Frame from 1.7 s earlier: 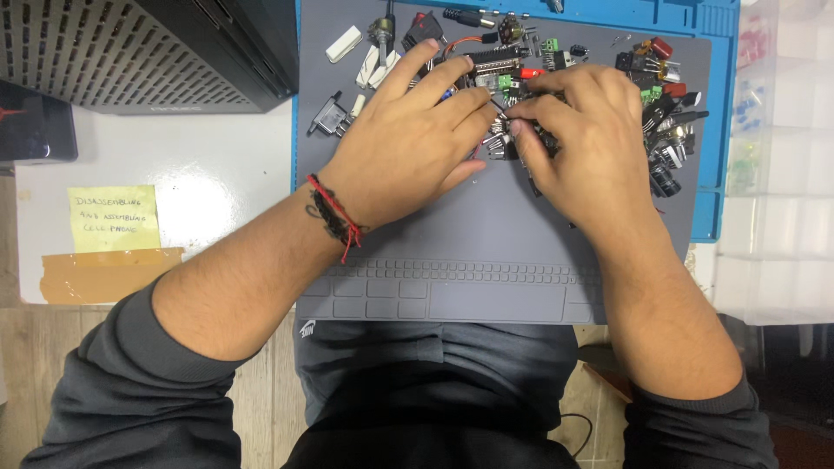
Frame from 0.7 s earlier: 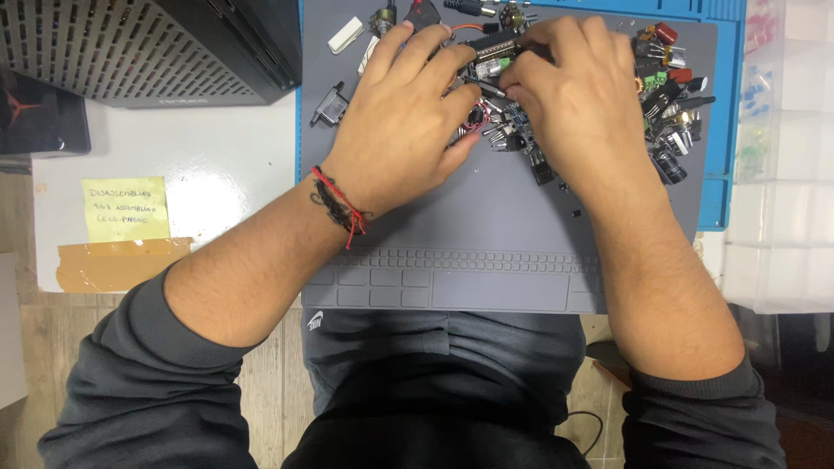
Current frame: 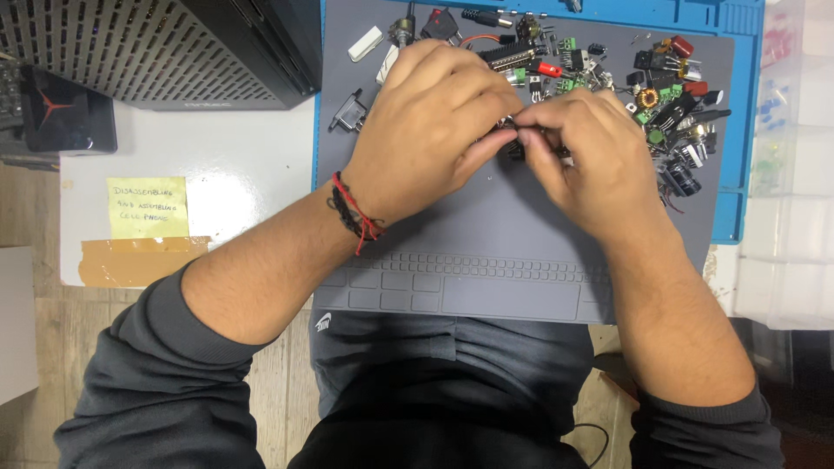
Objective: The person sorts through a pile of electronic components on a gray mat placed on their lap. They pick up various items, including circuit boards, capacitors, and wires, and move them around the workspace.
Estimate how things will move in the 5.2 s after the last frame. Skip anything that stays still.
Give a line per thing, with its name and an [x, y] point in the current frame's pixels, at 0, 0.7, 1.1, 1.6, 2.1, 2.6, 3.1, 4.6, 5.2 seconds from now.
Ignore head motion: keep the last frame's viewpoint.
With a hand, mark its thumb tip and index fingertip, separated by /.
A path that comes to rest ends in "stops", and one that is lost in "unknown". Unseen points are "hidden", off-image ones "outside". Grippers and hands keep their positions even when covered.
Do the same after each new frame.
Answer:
small green LED: [509, 122] [540, 138] [544, 140] [535, 142] [538, 136] [541, 135] [548, 126] [535, 146] [531, 144]
left hand: [522, 128]/[509, 110] [527, 133]/[520, 125] [536, 147]/[540, 142] [527, 132]/[530, 127] [529, 134]/[528, 129] [529, 134]/[530, 131] [526, 131]/[523, 112] [530, 136]/[525, 130] [530, 132]/[521, 131]
right hand: [526, 126]/[527, 123] [531, 131]/[538, 126] [546, 132]/[561, 136] [540, 138]/[545, 138] [542, 128]/[551, 133] [546, 124]/[557, 128] [554, 121]/[574, 124] [534, 137]/[549, 144] [530, 137]/[544, 148]

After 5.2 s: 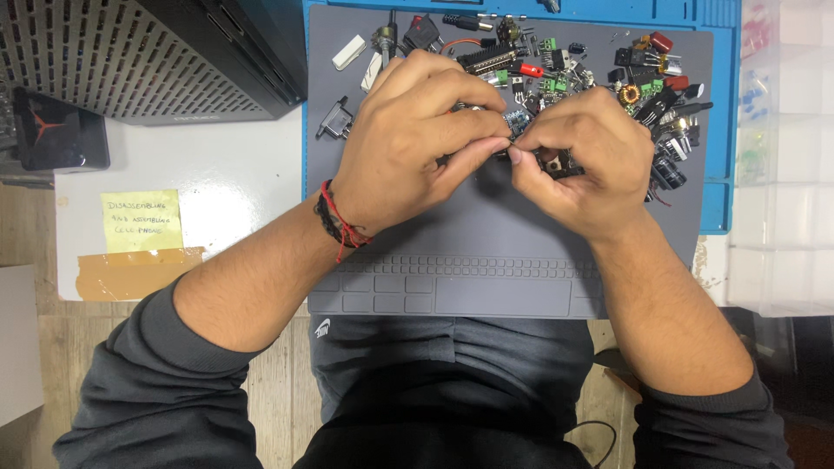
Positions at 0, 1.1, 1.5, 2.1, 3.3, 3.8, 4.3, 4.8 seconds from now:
small green LED: [511, 143] [798, 138] outside hidden hidden hidden hidden hidden
left hand: [508, 132]/[499, 131] [390, 2]/[391, 4] [394, 7]/[392, 13] [428, 33]/[441, 21] [431, 42]/[441, 23] [387, 44]/outside [447, 91]/[438, 33] [428, 121]/[437, 101]

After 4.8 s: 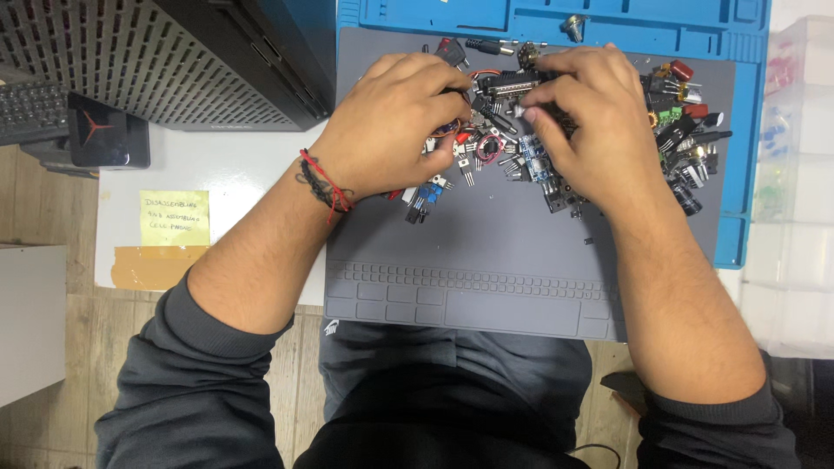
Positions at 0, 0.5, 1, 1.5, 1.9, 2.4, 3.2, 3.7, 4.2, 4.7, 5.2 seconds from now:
small blue circuit board: [534, 159] [534, 159] [534, 159] [534, 159] [534, 159] [534, 159] [534, 159] [539, 152] [543, 145] [552, 143] [552, 143]
left hand: [449, 142]/[459, 123] [470, 104]/[472, 88] [459, 134]/[501, 80] [426, 68]/[469, 67] [404, 88]/[434, 47] [379, 108]/[415, 90] [396, 82]/[430, 57] [450, 184]/[459, 142] [455, 160]/[462, 138] [468, 115]/[481, 80] [493, 122]/[502, 87]
right hand: [529, 111]/[529, 102] [573, 77]/[560, 68] [496, 132]/[500, 109] [543, 94]/[536, 88] [557, 90]/[544, 87] [547, 93]/[538, 91] [545, 95]/[538, 90] [524, 142]/[523, 114] [527, 173]/[526, 135] [469, 314]/[529, 304] [614, 418]/[608, 379]

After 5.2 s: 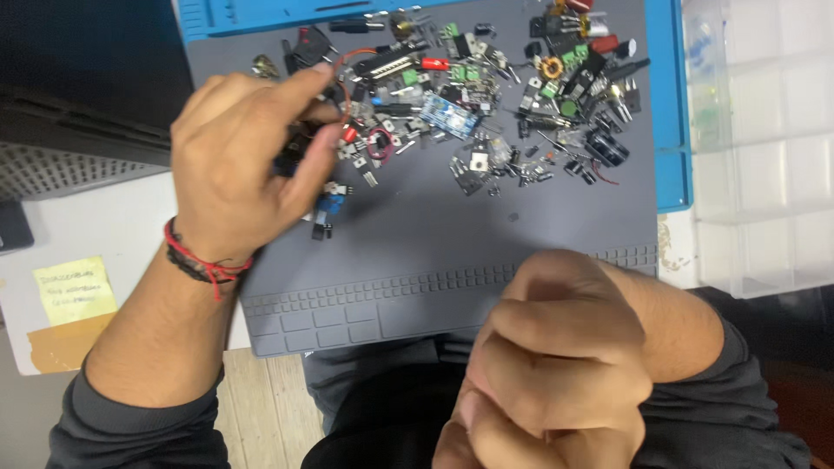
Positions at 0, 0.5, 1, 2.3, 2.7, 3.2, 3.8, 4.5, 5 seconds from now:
tiny component with thin wire legs: hidden hidden hidden hidden hidden outside [359, 154] [356, 151] [349, 142]
left hand: [333, 118]/[325, 77] [326, 122]/[322, 93] [336, 130]/[333, 99] [344, 138]/[343, 109] [345, 142]/[338, 111] [351, 144]/[344, 107] [361, 168]/[360, 138] [343, 156]/[345, 153] [327, 150]/[330, 150]
right hand: [463, 458]/[482, 395] [456, 439]/[463, 383] [462, 441]/[465, 380] outside [510, 4]/outside outside [368, 150]/[402, 154] [361, 144]/[372, 134] [364, 140]/[376, 133]

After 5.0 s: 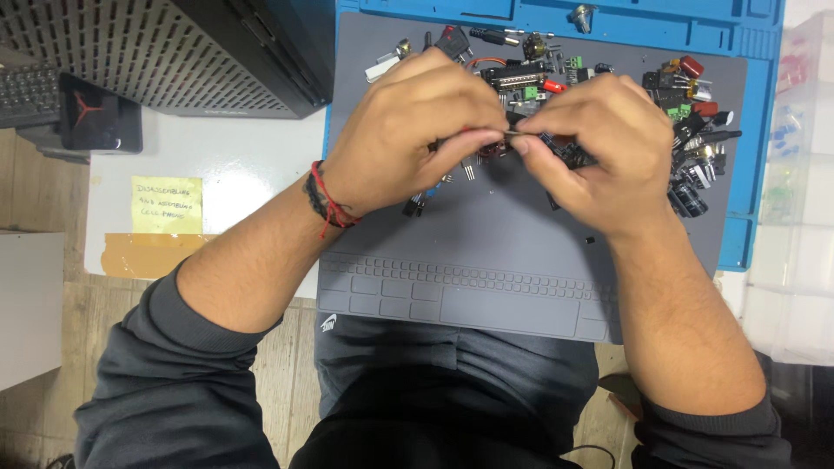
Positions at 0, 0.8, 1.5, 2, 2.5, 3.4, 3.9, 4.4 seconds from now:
tiny component with thin wire legs: [509, 132] [439, 23] hidden hidden [444, 19] [491, 102] [507, 122] [549, 108]
left hand: [501, 132]/[499, 132] [434, 35]/[439, 23] [420, 13]/[423, 10] [426, 22]/[435, 7] [442, 35]/[449, 11] [483, 95]/[484, 93] [504, 126]/[492, 125] [499, 124]/[504, 104]
right hand: [514, 134]/[527, 131] [583, 72]/[600, 45] [764, 42]/outside [736, 37]/[683, 1] [763, 47]/[717, 9] [592, 74]/[628, 65] [517, 113]/[524, 113] [556, 103]/[556, 114]

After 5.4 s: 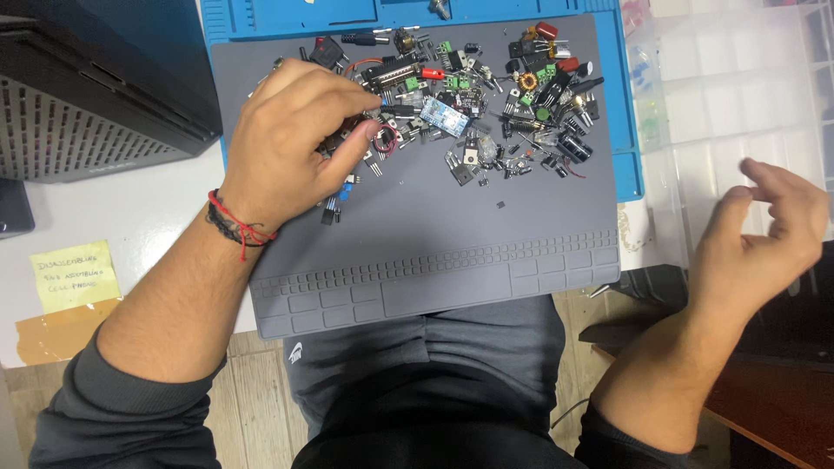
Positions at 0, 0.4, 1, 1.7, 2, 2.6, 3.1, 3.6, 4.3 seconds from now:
left hand: [373, 118]/[372, 107] [376, 123]/[377, 106] [394, 148]/[393, 135] [395, 151]/[390, 146] stops
right hand: [744, 195]/[741, 166] [715, 208]/[731, 192] [586, 172]/[610, 145] [564, 181]/[560, 172] [556, 235]/[606, 228] [476, 236]/[472, 229] [479, 235]/[473, 231] [671, 198]/[700, 126] [610, 181]/[620, 127]

